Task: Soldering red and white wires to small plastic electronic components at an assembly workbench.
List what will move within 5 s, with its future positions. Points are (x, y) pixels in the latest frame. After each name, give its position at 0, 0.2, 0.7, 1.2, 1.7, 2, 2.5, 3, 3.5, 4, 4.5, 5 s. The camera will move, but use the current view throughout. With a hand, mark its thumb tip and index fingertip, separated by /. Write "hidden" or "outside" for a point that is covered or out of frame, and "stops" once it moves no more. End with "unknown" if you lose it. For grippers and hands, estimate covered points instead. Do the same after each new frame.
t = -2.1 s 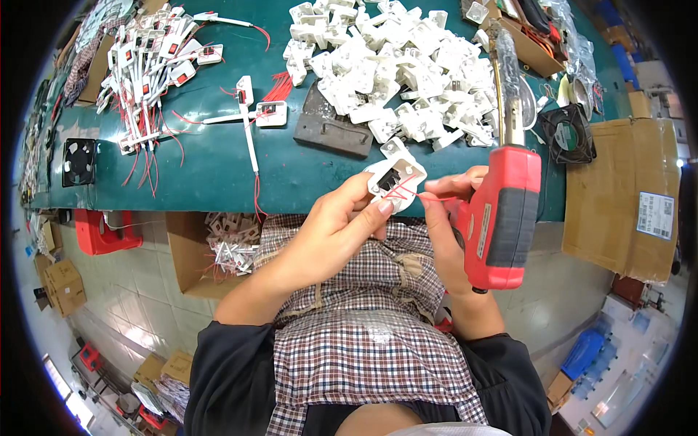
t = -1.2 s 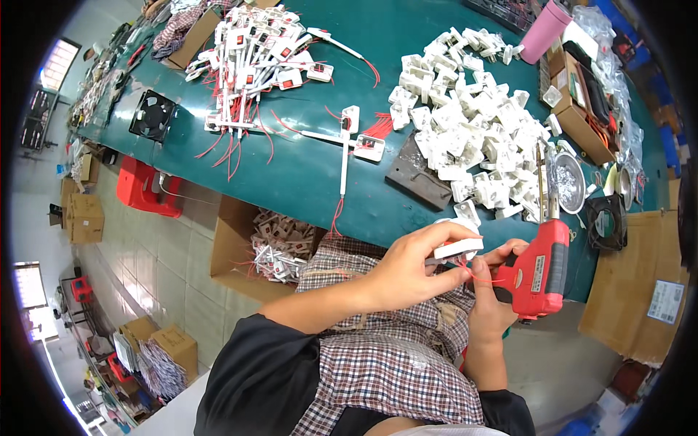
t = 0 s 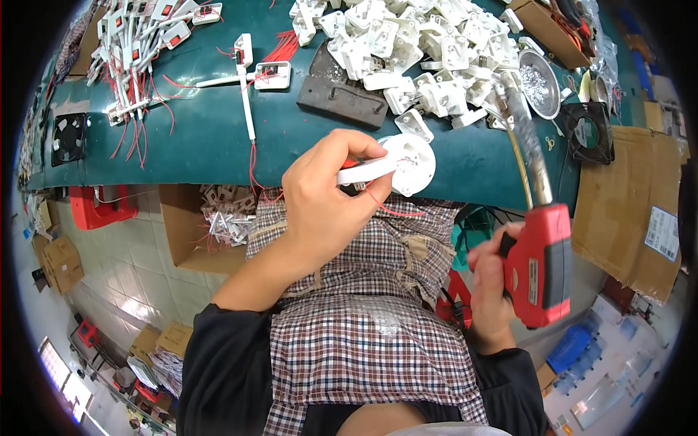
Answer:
red soldering gun: (540, 249) (515, 284) (495, 275) (494, 272) (501, 279) (497, 275) (496, 277) (549, 245) (546, 209) (521, 181) (501, 192) (542, 285)
white switch housing with red wires: (366, 171) (375, 169) (377, 168) (376, 168) (375, 164) (376, 163) (376, 161) (377, 159) (377, 164) (370, 144) (378, 150) (379, 152)
right hand: (480, 260)/(500, 230) (461, 297)/(477, 276) (451, 292)/(461, 279) (452, 288)/(459, 281) (455, 293)/(463, 282) (454, 292)/(462, 280) (456, 292)/(464, 282) (460, 248)/(502, 216) (426, 214)/(482, 179) (426, 180)/(466, 162) (434, 194)/(464, 176) (496, 292)/(509, 271)

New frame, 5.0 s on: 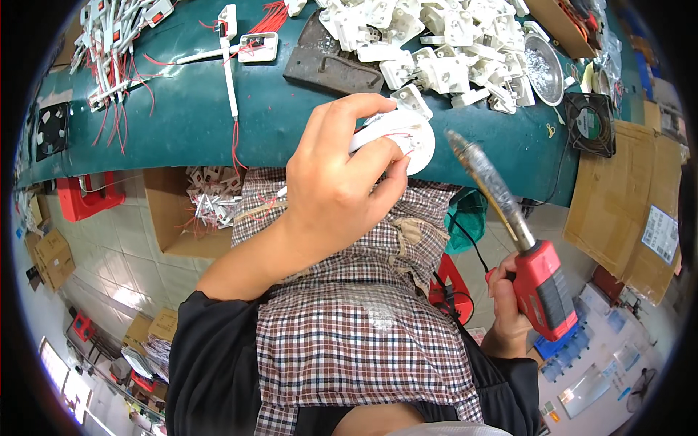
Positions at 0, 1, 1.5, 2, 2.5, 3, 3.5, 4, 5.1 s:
red soldering gun: (540, 277) (513, 266) (520, 272) (513, 270) (579, 230) (485, 63) (472, 44) (575, 124) (483, 214)
white switch housing with red wires: (373, 131) (372, 129) (374, 129) (373, 129) (372, 128) (371, 127) (305, 118) hidden hidden
white plastic socket base: (412, 142) (412, 142) (412, 142) (412, 142) (412, 142) (411, 143) (368, 172) hidden hidden
white plastic socket base: hidden hidden hidden hidden hidden hidden hidden (475, 101) (410, 142)
right hand: (493, 281)/(507, 260) (483, 274)/(493, 266) (489, 278)/(498, 268) (486, 278)/(491, 266) (528, 218)/(538, 206) (456, 92)/(500, 74) (453, 80)/(488, 55) (472, 116)/(517, 92) (415, 167)/(442, 180)

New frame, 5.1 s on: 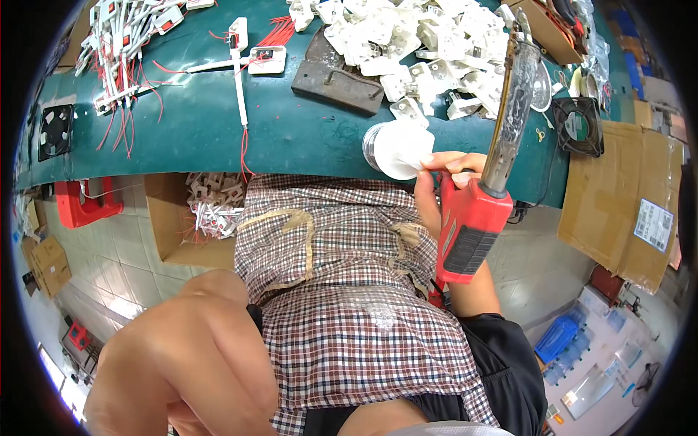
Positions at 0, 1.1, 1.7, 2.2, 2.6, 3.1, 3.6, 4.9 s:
red soldering gun: (478, 213) (460, 201) (473, 178) (539, 194) (550, 168) (484, 158) (473, 168) (494, 269)
white switch housing with red wires: (238, 34) (238, 34) (238, 34) (276, 7) (412, 144) (378, 152) (358, 179) (377, 147)
left hand: outside (383, 171)/(390, 155) (236, 55)/(218, 55) (269, 58)/(243, 20) (389, 177)/(389, 128) (398, 189)/(394, 138) (390, 185)/(377, 165) (386, 152)/(374, 140)
right hand: (413, 172)/(438, 182) (398, 184)/(433, 173) (397, 180)/(452, 156) (447, 190)/(498, 162) (441, 155)/(500, 123) (410, 173)/(458, 145) (394, 188)/(427, 159) (446, 286)/(454, 268)

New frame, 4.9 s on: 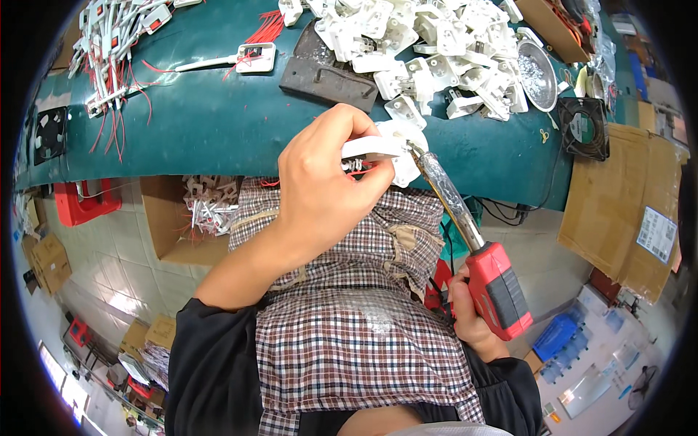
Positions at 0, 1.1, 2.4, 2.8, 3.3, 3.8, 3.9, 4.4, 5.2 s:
red soldering gun: (492, 276) (481, 270) (485, 271) (508, 276) (553, 227) (500, 188) (499, 177) (468, 157) (486, 176)
white switch housing with red wires: (371, 149) (376, 147) (371, 142) (368, 141) (373, 140) (369, 149) (372, 140) (361, 129) (367, 136)
left hand: (380, 155)/(367, 143) (382, 150)/(369, 143) (384, 152)/(371, 140) (385, 154)/(371, 139) (388, 154)/(372, 137) (376, 161)/(367, 141) (376, 166)/(371, 132) (371, 156)/(388, 154) (390, 168)/(381, 160)
right hand: (442, 291)/(451, 274) (444, 280)/(451, 272) (443, 283)/(450, 274) (455, 282)/(461, 276) (432, 235)/(494, 191) (397, 193)/(448, 159) (410, 184)/(456, 158) (406, 173)/(445, 153) (420, 189)/(461, 167)

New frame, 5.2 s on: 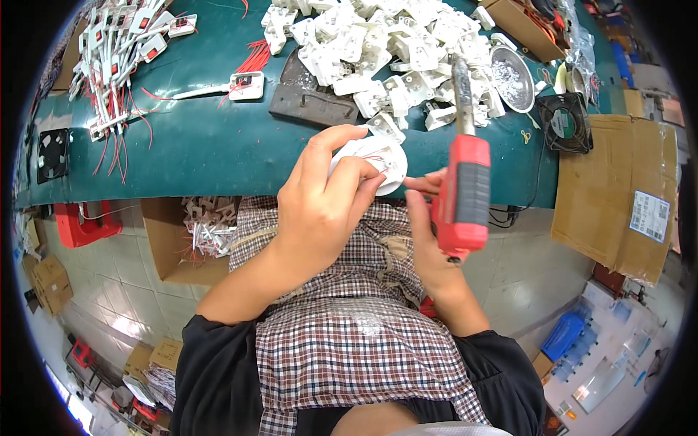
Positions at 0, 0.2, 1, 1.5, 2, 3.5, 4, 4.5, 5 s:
red soldering gun: (466, 180) (508, 223) (503, 268) (502, 266) (502, 264) (531, 131) (507, 107) (446, 110) (541, 113)
white switch housing with red wires: (349, 153) (352, 156) (356, 155) (359, 156) (359, 158) (358, 153) (288, 146) (175, 237) hidden
white plastic socket base: (384, 163) (384, 163) (384, 163) (384, 163) (384, 163) (383, 164) (331, 162) hidden hidden
left hand: (373, 180)/(362, 174) (371, 182)/(365, 178) (375, 185)/(368, 181) (375, 184)/(368, 179) (381, 185)/(375, 181) (377, 185)/(371, 178) (316, 165)/(299, 159) (171, 235)/(164, 229) (221, 96)/(220, 67)
right hand: (403, 198)/(441, 174) (445, 232)/(468, 204) (467, 287)/(473, 274) (470, 282)/(477, 272) (476, 280)/(482, 269) (483, 145)/(517, 130) (468, 123)/(505, 113) (437, 123)/(461, 102) (467, 111)/(497, 100)

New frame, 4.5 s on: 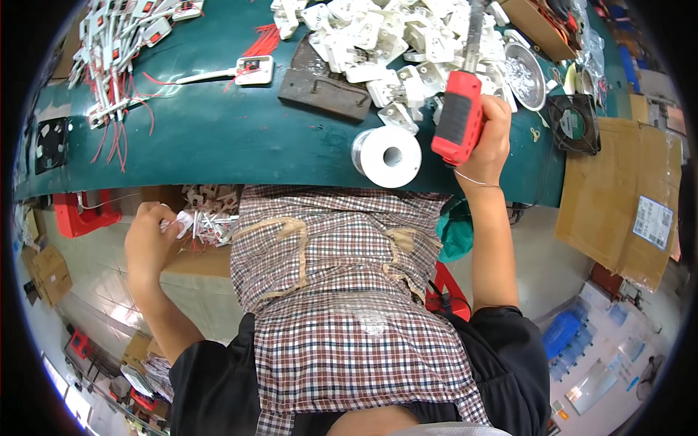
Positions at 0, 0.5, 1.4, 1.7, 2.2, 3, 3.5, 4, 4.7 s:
red soldering gun: (460, 105) (557, 115) (483, 139) (486, 147) (501, 161) (503, 172) (503, 181) (513, 270) (489, 265)
white switch housing with red wires: (254, 71) (254, 71) (307, 127) (376, 148) (393, 157) (362, 175) (347, 171) (368, 159) (366, 158)
white plastic socket base: hidden (475, 114) (395, 158) stops
left hand: (173, 222)/(165, 216) (230, 79)/(230, 50) (332, 160)/(325, 92) (362, 181)/(371, 106) (387, 190)/(411, 135) (392, 202)/(380, 165) (375, 178)/(356, 160) (378, 160)/(366, 147) (379, 158)/(366, 149)
right hand: (451, 117)/(477, 97) (484, 107)/(514, 99) (413, 158)/(461, 139) (379, 176)/(418, 137) (395, 189)/(437, 149) (406, 200)/(450, 152) (424, 202)/(451, 173) (457, 283)/(470, 259) (449, 273)/(455, 265)

